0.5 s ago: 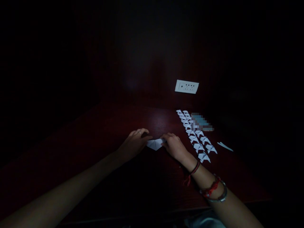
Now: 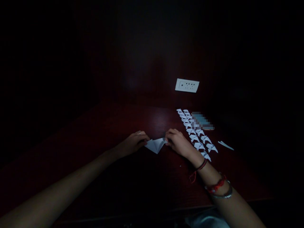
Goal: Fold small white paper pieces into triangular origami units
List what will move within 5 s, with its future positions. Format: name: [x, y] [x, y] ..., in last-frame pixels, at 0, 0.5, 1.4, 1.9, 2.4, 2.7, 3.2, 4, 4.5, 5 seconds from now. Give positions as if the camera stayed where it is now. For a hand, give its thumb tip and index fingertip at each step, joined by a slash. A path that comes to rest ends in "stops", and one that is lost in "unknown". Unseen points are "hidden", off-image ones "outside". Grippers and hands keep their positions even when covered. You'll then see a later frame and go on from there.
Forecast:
white origami paper: [156, 145] [156, 145] [155, 146] [155, 148] [156, 151] [155, 154] [152, 153] [152, 155] [156, 144] [155, 138]
left hand: [148, 142]/[151, 143] [143, 146]/[148, 147] [149, 141]/[153, 132] [150, 142]/[153, 133] [153, 146]/[158, 134] [155, 147]/[156, 137] [151, 142]/[154, 135] [149, 142]/[152, 142] [152, 142]/[156, 137] [153, 137]/[156, 134]
right hand: [168, 143]/[167, 143] [172, 145]/[166, 150] [158, 147]/[158, 132] [159, 147]/[157, 130] [161, 144]/[157, 130] [161, 142]/[157, 131] [159, 141]/[156, 141] [157, 146]/[153, 143] [161, 139]/[158, 136] [161, 137]/[156, 135]

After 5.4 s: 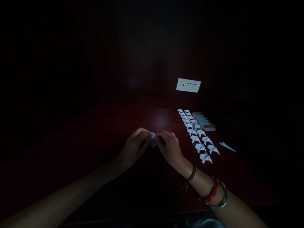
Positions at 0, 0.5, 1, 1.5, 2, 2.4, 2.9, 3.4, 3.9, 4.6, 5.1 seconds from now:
white origami paper: [153, 139] [153, 139] [153, 137] [154, 139] [154, 140] [153, 140] [151, 142] [149, 150] [149, 151] [153, 150] [154, 155]
left hand: [151, 139]/[154, 138] [151, 140]/[154, 138] [151, 139]/[153, 138] [152, 139]/[153, 140] [153, 140]/[154, 140] [151, 139]/[153, 141] [152, 138]/[152, 138] [152, 140]/[153, 140] [154, 143]/[154, 140] [149, 142]/[151, 143] [151, 145]/[152, 146]

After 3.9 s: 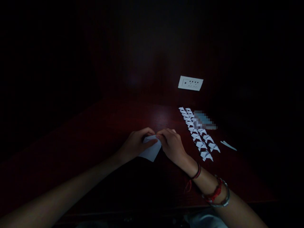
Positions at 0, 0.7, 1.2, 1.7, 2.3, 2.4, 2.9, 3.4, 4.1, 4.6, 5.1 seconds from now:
white origami paper: [152, 148] [155, 147] [156, 152] [154, 153] [154, 145] [154, 144] [163, 150] [157, 146] [158, 147] [157, 146] [157, 144]
left hand: [156, 140]/[156, 138] [151, 139]/[153, 140] [153, 142]/[154, 143] [154, 142]/[154, 144] [148, 139]/[147, 142] [150, 139]/[149, 136] [152, 152]/[156, 150] [152, 146]/[152, 146] [155, 147]/[155, 138] [155, 149]/[153, 133] [155, 148]/[154, 128]
right hand: [158, 135]/[156, 139] [161, 140]/[159, 141] [158, 139]/[156, 141] [159, 139]/[157, 141] [161, 140]/[160, 139] [160, 142]/[159, 140] [168, 137]/[166, 131] [164, 145]/[165, 147] [162, 142]/[164, 146] [162, 140]/[163, 147] [162, 140]/[161, 148]

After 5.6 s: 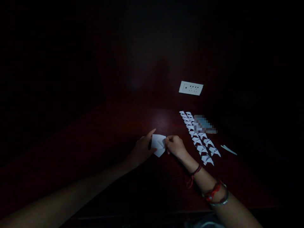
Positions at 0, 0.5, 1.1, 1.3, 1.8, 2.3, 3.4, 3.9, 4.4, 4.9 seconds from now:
white origami paper: [159, 144] [161, 146] [160, 144] [161, 145] [160, 146] [158, 148] stops
left hand: [156, 147]/[155, 129] [158, 148]/[157, 131] [156, 147]/[157, 130] [157, 148]/[159, 132] [155, 148]/[156, 136] [155, 148]/[159, 143] [154, 149]/[157, 138] [155, 150]/[153, 142] [152, 150]/[158, 152] [144, 149]/[157, 150]
right hand: [166, 140]/[165, 147] [162, 140]/[161, 136] [164, 141]/[164, 133] [165, 140]/[165, 132] [164, 142]/[163, 133] [163, 146]/[158, 147] unknown

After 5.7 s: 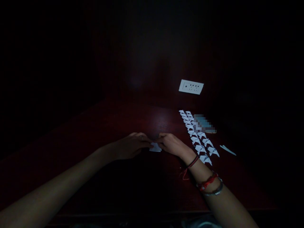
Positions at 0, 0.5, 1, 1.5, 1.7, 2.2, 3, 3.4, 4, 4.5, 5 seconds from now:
white origami paper: [155, 148] [153, 145] [157, 145] [155, 144] [155, 144] [157, 145] [157, 135] [156, 139] stops
left hand: [142, 148]/[155, 148] [141, 147]/[152, 147] [145, 148]/[155, 149] [144, 146]/[156, 146] [144, 145]/[156, 146] [147, 142]/[155, 145] [149, 132]/[150, 133] [149, 139]/[148, 125] [151, 145]/[156, 141] [152, 146]/[156, 131] [153, 146]/[156, 131]

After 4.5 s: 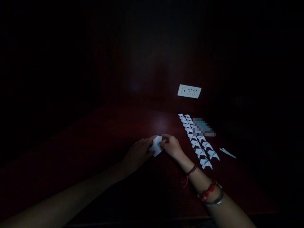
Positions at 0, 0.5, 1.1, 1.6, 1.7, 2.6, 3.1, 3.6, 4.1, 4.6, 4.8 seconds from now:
white origami paper: [156, 146] [156, 146] [158, 148] [154, 150] [154, 151] [153, 139] [153, 141] [155, 145] [152, 142] [153, 144] [155, 146]
left hand: [153, 151]/[157, 137] [154, 151]/[157, 137] [154, 151]/[156, 142] [150, 151]/[155, 143] [150, 151]/[156, 144] [151, 140]/[154, 139] [151, 138]/[154, 138] [152, 140]/[153, 141] [151, 140]/[150, 138] [150, 142]/[151, 134] [151, 143]/[153, 138]
right hand: [162, 143]/[160, 136] [162, 146]/[157, 139] [162, 145]/[157, 143] [157, 145]/[156, 147] [157, 144]/[156, 148] [157, 140]/[153, 140] [156, 139]/[152, 138] [157, 139]/[154, 142] [156, 141]/[154, 140] [158, 141]/[157, 143] [157, 141]/[156, 143]

